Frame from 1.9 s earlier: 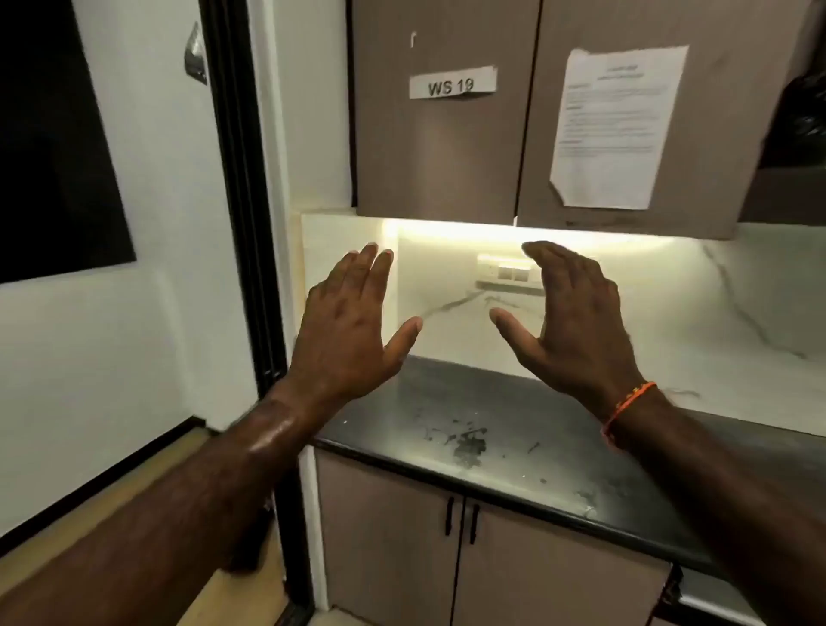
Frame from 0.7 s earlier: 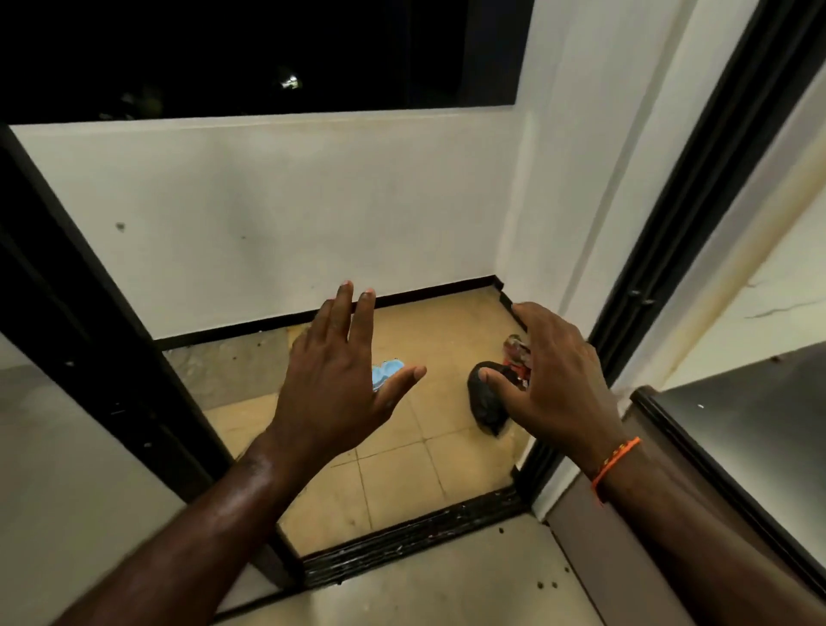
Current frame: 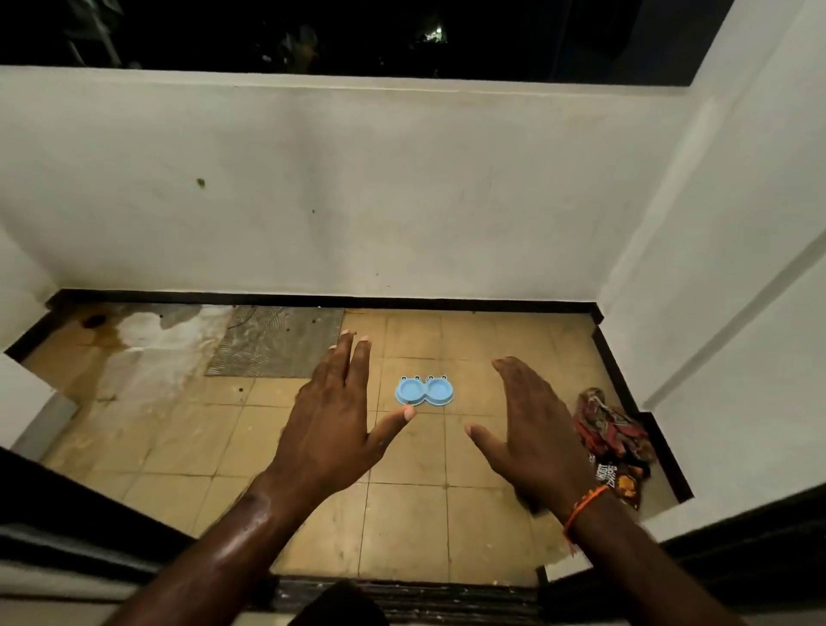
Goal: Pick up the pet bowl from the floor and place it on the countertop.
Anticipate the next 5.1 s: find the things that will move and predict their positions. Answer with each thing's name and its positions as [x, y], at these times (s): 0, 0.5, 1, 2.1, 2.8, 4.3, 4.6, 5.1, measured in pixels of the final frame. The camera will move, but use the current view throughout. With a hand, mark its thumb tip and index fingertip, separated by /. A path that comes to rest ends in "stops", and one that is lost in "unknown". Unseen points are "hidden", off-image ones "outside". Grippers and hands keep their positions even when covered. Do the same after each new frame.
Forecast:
blue frog-shaped double pet bowl: [425, 390] [425, 390] [425, 390] [424, 388] [436, 306] [615, 191] [655, 206] [632, 233]
left hand: [408, 403]/[362, 333] [422, 319]/[390, 289] [414, 328]/[394, 310] [417, 398]/[399, 383] [426, 316]/[408, 300] [581, 201]/[608, 148] [608, 220]/[652, 188] [597, 238]/[697, 222]
right hand: [468, 421]/[498, 356] [454, 345]/[479, 307] [436, 338]/[452, 315] [438, 402]/[449, 381] [454, 322]/[469, 297] [607, 226]/[679, 201] [629, 213]/[717, 192] [574, 247]/[635, 196]

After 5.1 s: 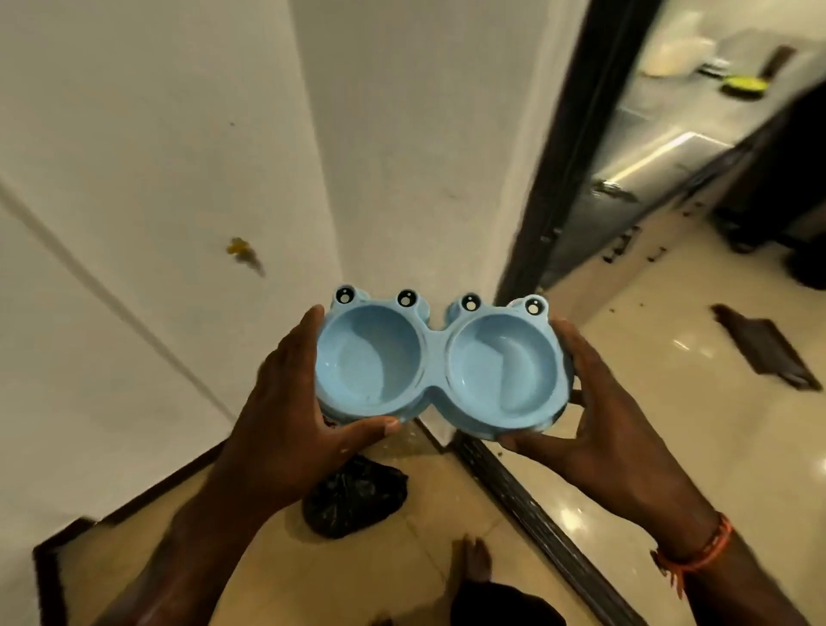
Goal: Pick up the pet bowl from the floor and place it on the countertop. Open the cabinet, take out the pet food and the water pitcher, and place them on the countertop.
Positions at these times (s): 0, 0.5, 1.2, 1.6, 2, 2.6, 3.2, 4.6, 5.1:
blue frog-shaped double pet bowl: [439, 364] outside outside outside outside outside [739, 87] [756, 44] [756, 44]
left hand: [396, 436]/[322, 303] [701, 465]/[660, 303] outside outside outside outside [711, 129]/[660, 91] [668, 97]/[604, 85] outside
right hand: [497, 448]/[539, 327] outside unknown

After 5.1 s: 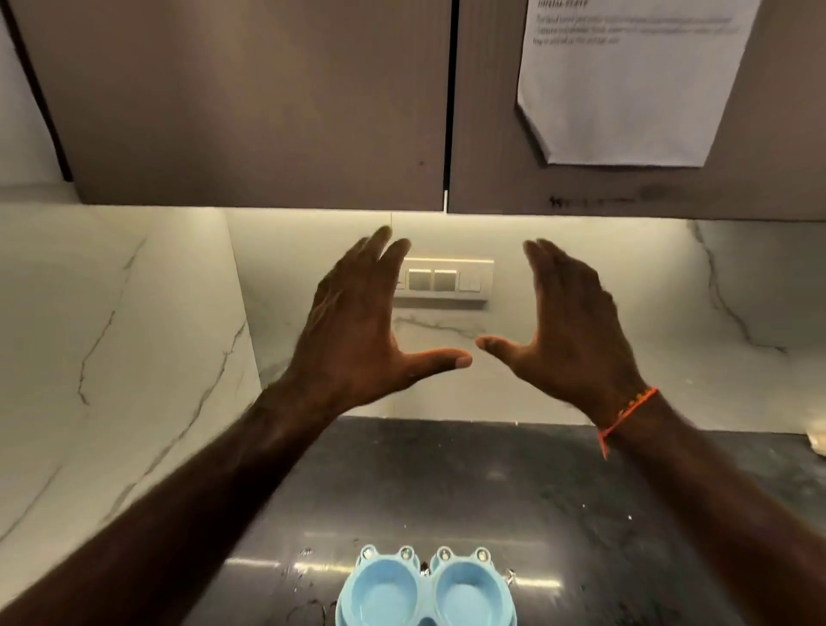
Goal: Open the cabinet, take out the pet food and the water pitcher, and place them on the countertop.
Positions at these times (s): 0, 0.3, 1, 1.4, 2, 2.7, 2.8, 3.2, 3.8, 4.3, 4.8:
brown cabinet door with instruction sheet: [639, 110] [639, 110] outside outside hidden outside outside outside stops
brown cabinet door labeled WS 19: [239, 103] [239, 103] [239, 103] [239, 103] [239, 103] [239, 103] [239, 103] [239, 103] [239, 103] outside outside
left hand: [466, 353]/[401, 233] [473, 245]/[456, 114] [506, 195]/[474, 75] [631, 81]/outside unknown
right hand: [480, 344]/[533, 244] [488, 249]/[521, 127] [532, 163]/[506, 118] [575, 214]/[629, 72] unknown

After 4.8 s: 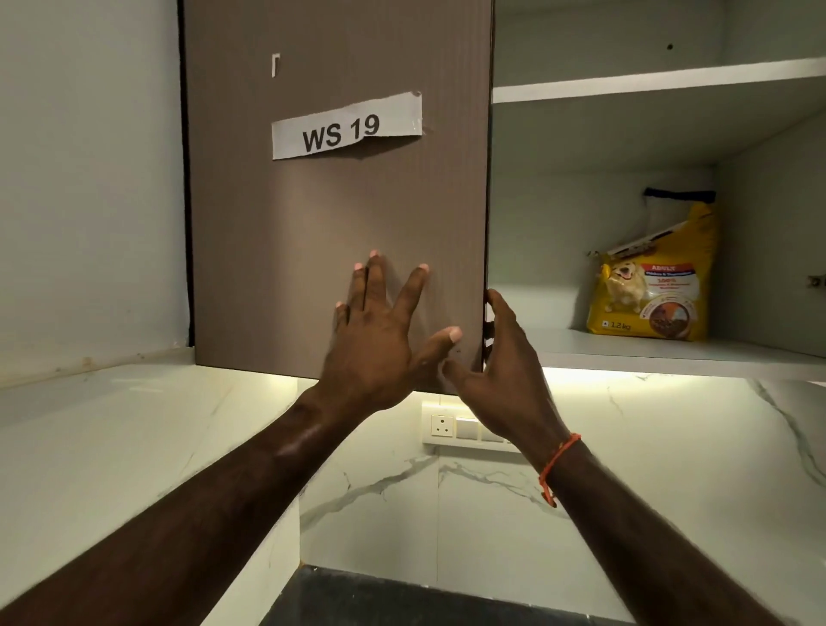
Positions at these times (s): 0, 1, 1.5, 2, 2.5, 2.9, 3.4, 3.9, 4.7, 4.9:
brown cabinet door labeled WS 19: [338, 187] [47, 152] outside [225, 238] stops
yellow dog food bag: [653, 281] [653, 281] [653, 281] [653, 281] [653, 281] [653, 281] [657, 276] [651, 278] [698, 280] [736, 282]
left hand: [453, 325]/[417, 260] outside outside outside [338, 310]/[243, 197] [569, 321]/[503, 237] [664, 316]/[613, 277] [640, 311]/[616, 291] [665, 333]/[675, 298] [688, 357]/[695, 306]
right hand: [434, 349]/[480, 288] outside outside outside [323, 386]/[368, 279] [590, 353]/[634, 281] unknown

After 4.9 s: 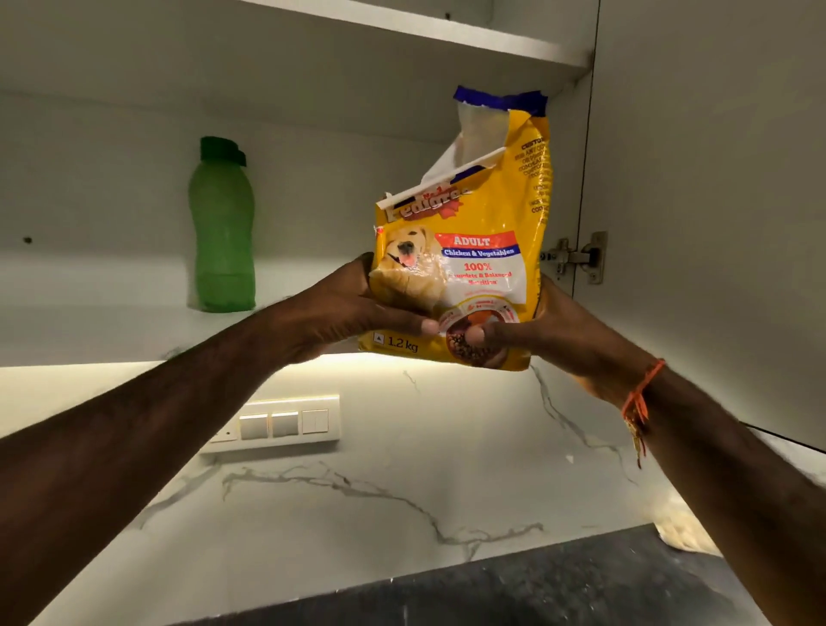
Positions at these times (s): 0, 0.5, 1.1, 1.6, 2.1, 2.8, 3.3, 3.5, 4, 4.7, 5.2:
yellow dog food bag: [461, 252] [515, 440] outside outside outside stops
green water bottle: [223, 227] [223, 227] [223, 227] [223, 227] [223, 227] [223, 227] [229, 227] [218, 221] [174, 192] outside outside
left hand: [428, 334]/[440, 279] [487, 587]/[451, 462] outside outside [412, 540]/[371, 371] [204, 274]/[159, 180] [220, 301]/[220, 251] [228, 285]/[207, 243] [196, 294]/[154, 220] outside outside
right hand: [475, 330]/[469, 269] [542, 601]/[540, 478] outside outside [398, 504]/[442, 376] [235, 280]/[274, 213] [210, 275]/[248, 233] [192, 267]/[214, 251] [114, 258]/[145, 233] outside outside

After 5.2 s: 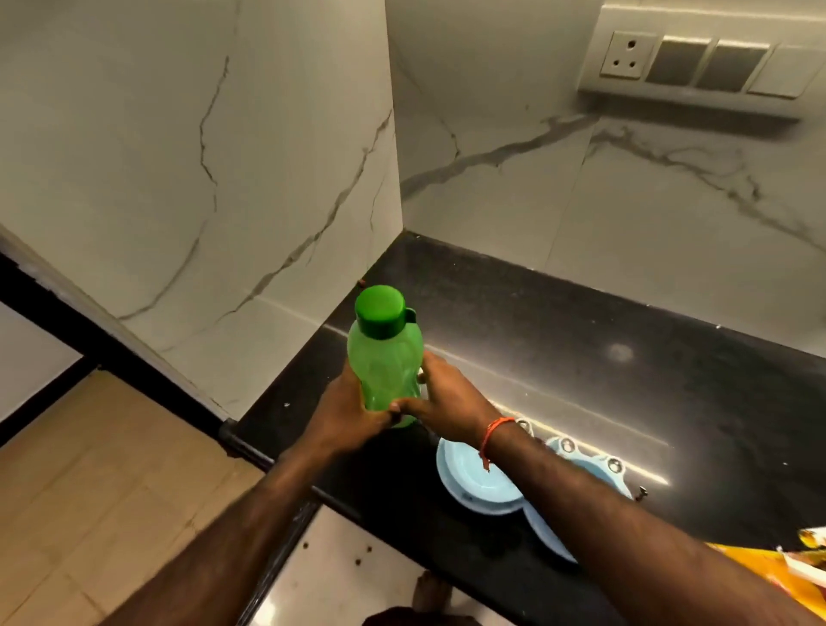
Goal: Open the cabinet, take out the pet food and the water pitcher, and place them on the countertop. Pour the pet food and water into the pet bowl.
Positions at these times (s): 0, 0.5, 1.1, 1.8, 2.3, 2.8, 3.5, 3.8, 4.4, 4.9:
yellow dog food bag: [781, 574] [781, 574] [781, 574] outside outside outside outside outside stops
green water bottle: [385, 358] [394, 375] stops
handful of brown kibble: hidden hidden hidden hidden hidden outside outside [775, 537] [569, 492] [602, 510]
left hand: [405, 412]/[379, 365] [412, 394]/[333, 316] [702, 552]/[654, 412] outside outside outside outside [689, 562]/[658, 462] [576, 533]/[571, 471] [608, 517]/[607, 476]
right hand: [394, 407]/[405, 359] [424, 392]/[448, 329] [732, 483]/[758, 448] [803, 609]/outside [793, 586]/outside outside outside [743, 514]/[764, 499] [571, 503]/[556, 490] outside

